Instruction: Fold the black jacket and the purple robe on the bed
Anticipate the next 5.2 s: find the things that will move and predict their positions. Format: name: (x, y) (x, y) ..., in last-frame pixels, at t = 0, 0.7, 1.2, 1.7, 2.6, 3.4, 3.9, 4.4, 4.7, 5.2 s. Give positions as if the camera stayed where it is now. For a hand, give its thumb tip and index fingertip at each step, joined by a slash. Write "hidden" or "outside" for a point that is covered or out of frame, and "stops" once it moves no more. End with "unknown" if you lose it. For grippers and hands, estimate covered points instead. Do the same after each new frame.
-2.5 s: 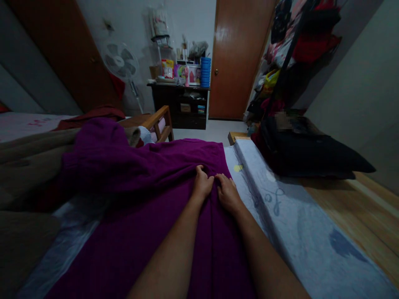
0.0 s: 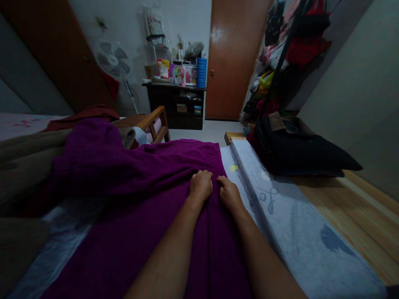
purple robe: (163, 206) (164, 204) (166, 203) (168, 201) (166, 200) (169, 205) (167, 212) (167, 222) (163, 229) (158, 244)
left hand: (210, 179)/(213, 179) (215, 181)/(219, 176) (217, 183)/(209, 171) (212, 184)/(205, 171) (212, 184)/(205, 171) (204, 176)/(208, 173) (205, 179)/(209, 175) (214, 186)/(211, 174) (220, 210)/(224, 198) (227, 270)/(225, 236)
right hand: (224, 188)/(216, 178) (226, 184)/(219, 182) (223, 179)/(218, 180) (210, 164)/(211, 157) (207, 151)/(212, 146) (210, 173)/(213, 164) (213, 198)/(217, 183) (216, 242)/(219, 216) (223, 260)/(221, 229) outside/(229, 267)

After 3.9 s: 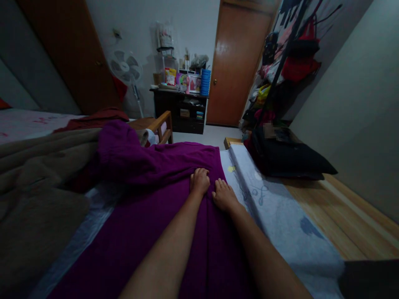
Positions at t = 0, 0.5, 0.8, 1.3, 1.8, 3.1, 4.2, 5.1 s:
purple robe: (173, 202) (174, 209) (172, 213) (169, 222) (166, 227) (165, 222) (163, 212) (168, 224)
left hand: (206, 177)/(209, 173) (214, 182)/(211, 173) (218, 201)/(222, 193) (223, 246)/(222, 221) (224, 288)/(227, 253) (123, 166)/(117, 157) (110, 120)/(109, 117) (214, 223)/(219, 205)
right hand: (213, 192)/(216, 181) (214, 225)/(218, 206) (220, 238)/(219, 216) (227, 275)/(224, 243) (229, 292)/(226, 255) (208, 263)/(205, 237) (197, 186)/(196, 181) unknown

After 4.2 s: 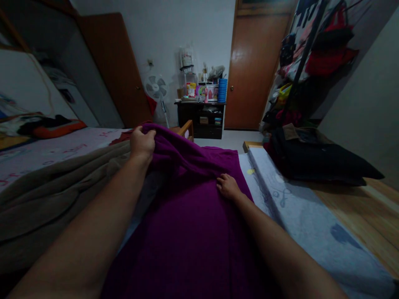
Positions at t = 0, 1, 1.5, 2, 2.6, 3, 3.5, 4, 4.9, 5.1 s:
purple robe: (190, 203) (199, 204) (199, 204) (200, 200) (203, 191) (204, 191) (202, 193) (203, 191) stops
left hand: (155, 131)/(154, 129) (233, 207)/(237, 194) (209, 187)/(209, 181) (214, 172)/(217, 172) (213, 178)/(215, 169) (229, 179)/(225, 165) (220, 174)/(223, 166) (218, 171)/(219, 167) (219, 173)/(220, 170) (231, 176)/(232, 169)

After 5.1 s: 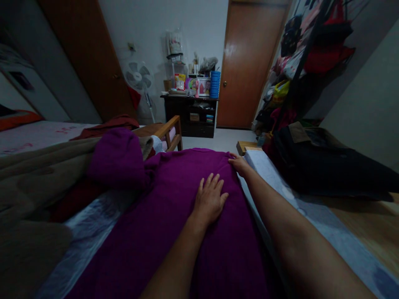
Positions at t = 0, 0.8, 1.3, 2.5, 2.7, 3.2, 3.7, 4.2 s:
purple robe: (186, 209) (188, 215) (184, 227) (187, 251) (186, 256) (187, 259) (185, 269) (183, 244)
left hand: (227, 194)/(228, 182) (224, 194)/(222, 182) (225, 193)/(222, 182) (241, 211)/(235, 194) (241, 213)/(235, 196) (252, 249)/(246, 226) outside (236, 263)/(227, 229)
right hand: (226, 161)/(225, 154) (231, 180)/(232, 179) (248, 282)/(244, 241) outside outside outside outside (227, 216)/(232, 200)

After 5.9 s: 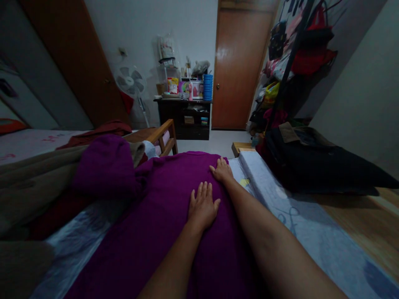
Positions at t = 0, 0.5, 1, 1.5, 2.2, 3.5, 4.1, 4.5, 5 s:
purple robe: (183, 213) (182, 214) (181, 214) (183, 214) (181, 218) (176, 254) (163, 278) (163, 283) (160, 295)
right hand: (210, 166)/(218, 159) (209, 166)/(218, 158) (209, 167)/(218, 157) (213, 168)/(214, 166) (214, 172)/(214, 170) outside/(248, 271) outside/(235, 293) outside outside

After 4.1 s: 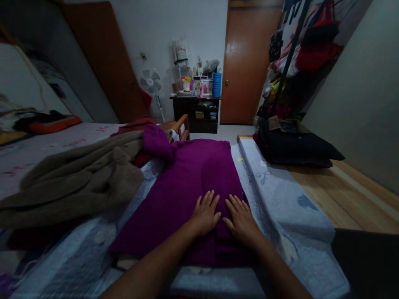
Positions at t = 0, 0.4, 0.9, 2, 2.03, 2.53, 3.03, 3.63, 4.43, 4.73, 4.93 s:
purple robe: (190, 191) (190, 191) (190, 192) (193, 187) (193, 187) (194, 189) (196, 186) (197, 188) (203, 192) stops
left hand: (220, 214)/(220, 197) (219, 215)/(217, 198) (225, 230)/(226, 228) (164, 154)/(154, 145) (164, 154)/(154, 145) (173, 152)/(165, 143) (186, 161)/(190, 154) (167, 186)/(168, 175) (167, 212)/(182, 189) (173, 218)/(186, 197) (178, 212)/(188, 196)
right hand: (225, 218)/(225, 201) (227, 226)/(226, 208) (232, 225)/(227, 211) (217, 213)/(217, 197) (217, 213)/(217, 197) (214, 197)/(214, 194) (207, 189)/(208, 180) (207, 170)/(197, 158) (221, 143)/(222, 147) (222, 166)/(227, 158) (228, 178)/(229, 160)

